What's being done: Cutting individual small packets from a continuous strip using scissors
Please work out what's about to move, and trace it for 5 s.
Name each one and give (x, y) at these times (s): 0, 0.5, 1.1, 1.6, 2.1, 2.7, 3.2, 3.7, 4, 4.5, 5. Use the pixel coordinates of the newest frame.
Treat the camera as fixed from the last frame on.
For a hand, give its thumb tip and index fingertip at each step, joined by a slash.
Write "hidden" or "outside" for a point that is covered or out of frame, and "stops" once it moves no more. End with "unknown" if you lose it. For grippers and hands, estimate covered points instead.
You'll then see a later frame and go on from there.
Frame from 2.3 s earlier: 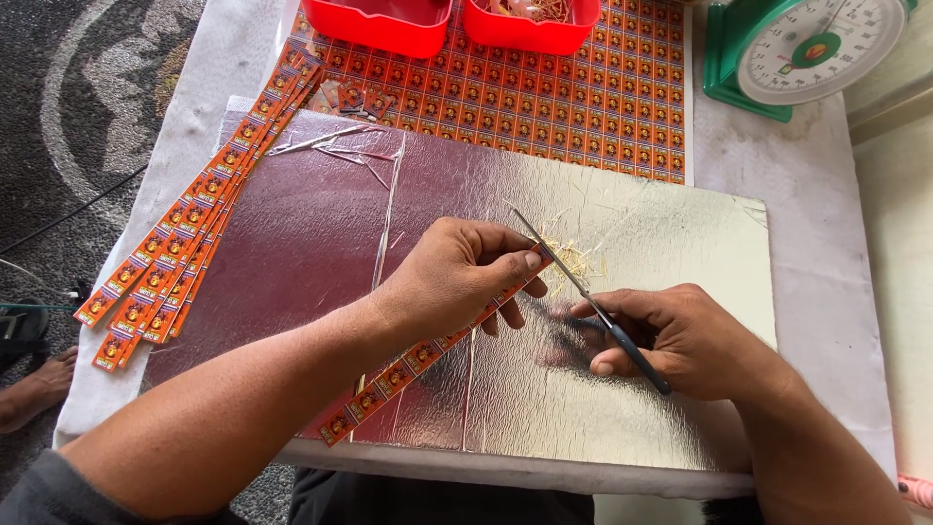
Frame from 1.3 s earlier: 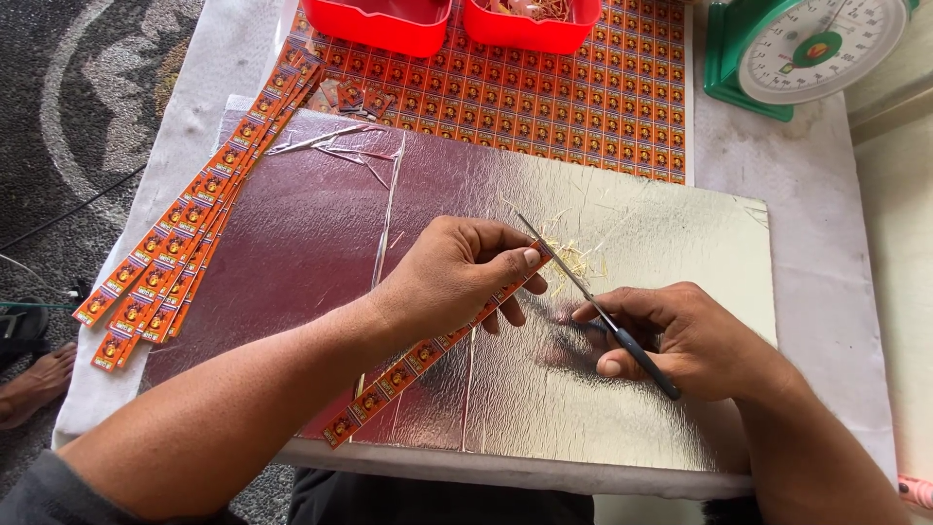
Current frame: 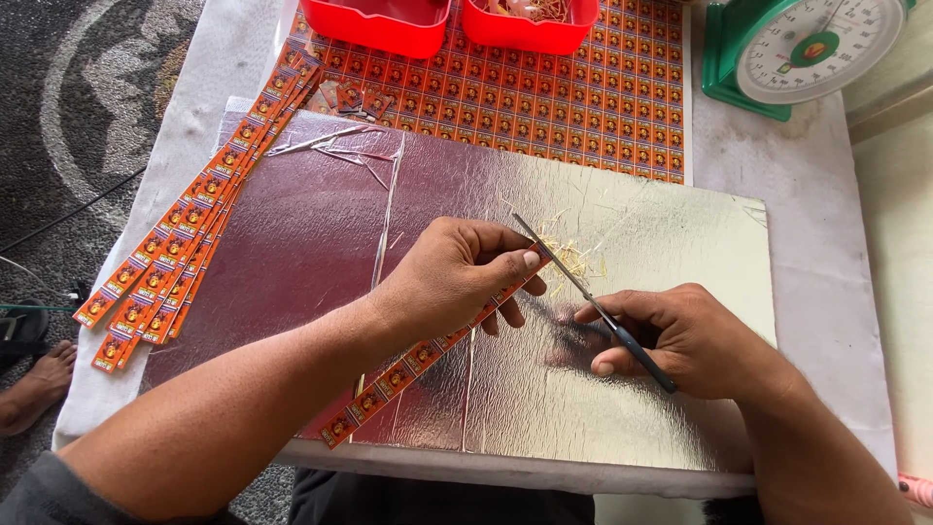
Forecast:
black-handled scissors: (599, 311) (613, 291) (628, 298) (610, 316) (599, 316) stops
strip of orange packets: (439, 344) (436, 342) (457, 319) (459, 324) (464, 330) (465, 331) (465, 331) (465, 331) (465, 331) (453, 340) (452, 340)
left hand: (537, 257)/(545, 272) (529, 249)/(536, 261) (531, 247)/(534, 254) (534, 253)/(536, 271) (540, 258)/(542, 277) (541, 266)/(550, 271) (540, 265)/(551, 268) (540, 267)/(550, 270) (541, 268)/(551, 271) (539, 255)/(545, 276) (541, 256)/(545, 275)
right hand: (593, 370)/(568, 320) (601, 348)/(589, 308) (618, 359)/(595, 309) (602, 374)/(574, 323) (588, 370)/(569, 325) (586, 369)/(572, 323) (586, 366)/(570, 320) (588, 368)/(574, 320) (588, 369)/(576, 320) (595, 370)/(575, 327) (589, 368)/(571, 326)

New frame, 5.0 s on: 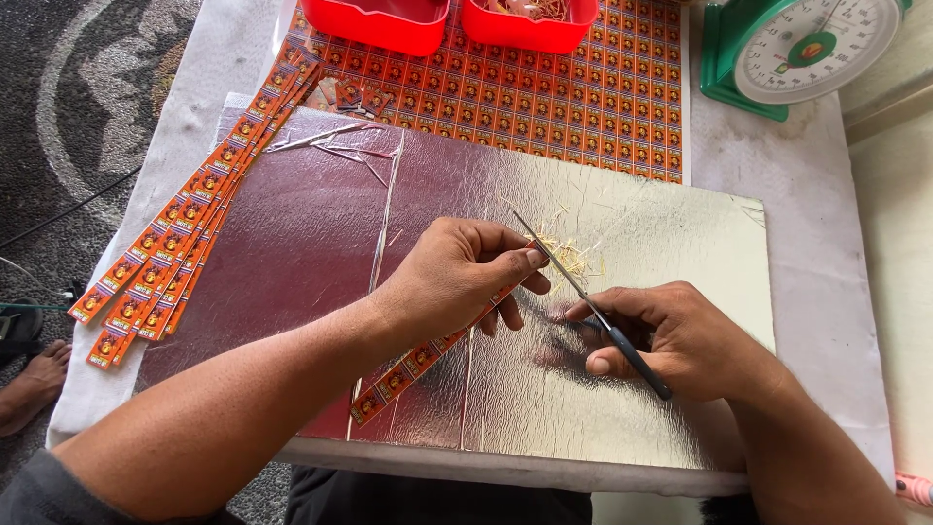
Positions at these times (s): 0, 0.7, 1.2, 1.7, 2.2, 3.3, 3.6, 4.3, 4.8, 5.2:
black-handled scissors: (598, 312) (595, 311) (596, 311) (604, 312) (600, 316) (598, 315) (598, 314) (596, 313) (604, 295) (610, 291)
left hand: (540, 253)/(544, 272) (541, 254)/(545, 277) (542, 257)/(545, 277) (538, 253)/(543, 269) (538, 253)/(545, 272) (538, 253)/(544, 273) (540, 255)/(543, 274) (540, 255)/(543, 274) (532, 238)/(549, 250) (514, 254)/(525, 246)
right hand: (588, 366)/(570, 324) (588, 366)/(567, 322) (588, 370)/(570, 322) (590, 366)/(573, 325) (591, 371)/(568, 327) (588, 372)/(559, 316) (586, 372)/(561, 323) (586, 373)/(561, 315) (591, 353)/(578, 308) (595, 348)/(582, 305)

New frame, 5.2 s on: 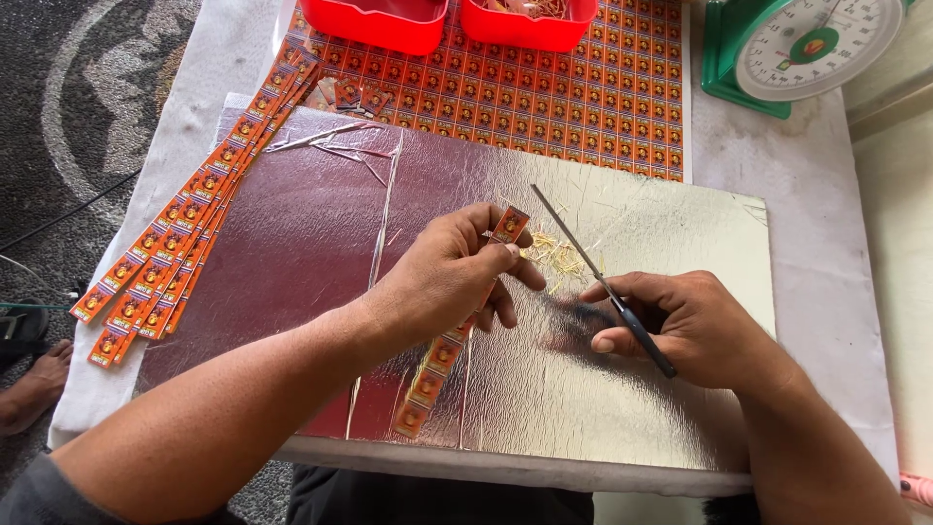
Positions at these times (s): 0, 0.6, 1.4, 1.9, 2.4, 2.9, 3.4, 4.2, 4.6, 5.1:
black-handled scissors: (609, 290) (613, 283) (623, 283) (622, 286) (620, 294) (611, 310) (613, 304) (608, 310) stops
strip of orange packets: (461, 324) (452, 301) (465, 278) (473, 274) (477, 252) (499, 278) (490, 295) (484, 313) stops
left hand: (512, 253)/(523, 244) (485, 245)/(518, 245) (493, 230)/(522, 236) (521, 236)/(542, 245) (508, 217)/(501, 234) (532, 243)/(537, 265) (517, 270)/(550, 256) (541, 257)/(555, 265) stops
right hand: (594, 347)/(581, 304) (598, 342)/(589, 298) (607, 342)/(597, 292) (605, 344)/(593, 295) (609, 354)/(582, 302) (599, 366)/(573, 316) (601, 358)/(574, 312) (598, 365)/(567, 317) (592, 364)/(557, 314) (593, 365)/(560, 311)

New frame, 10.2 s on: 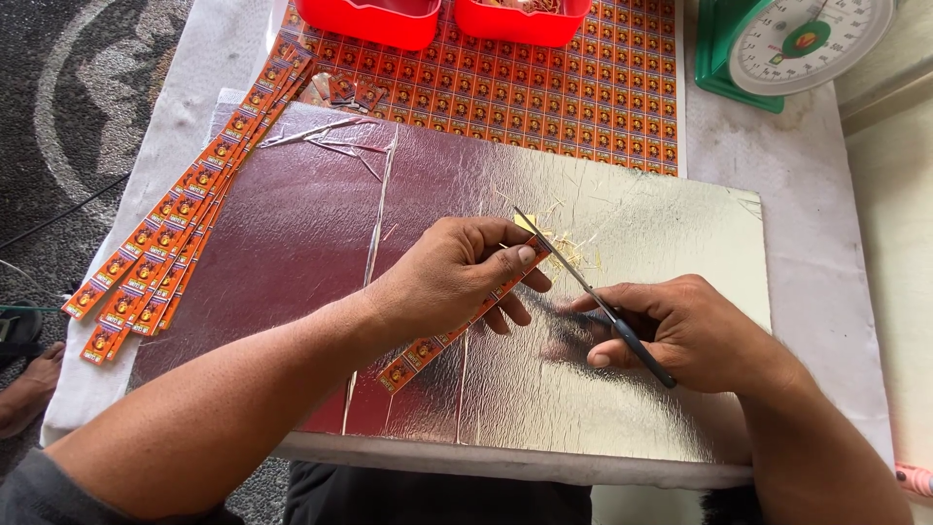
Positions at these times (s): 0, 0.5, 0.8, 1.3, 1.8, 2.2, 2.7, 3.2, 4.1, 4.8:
strip of orange packets: (466, 316) (468, 316) (467, 316) (465, 317) (466, 316) (465, 316) (466, 316) (463, 312) (488, 290) (492, 293)

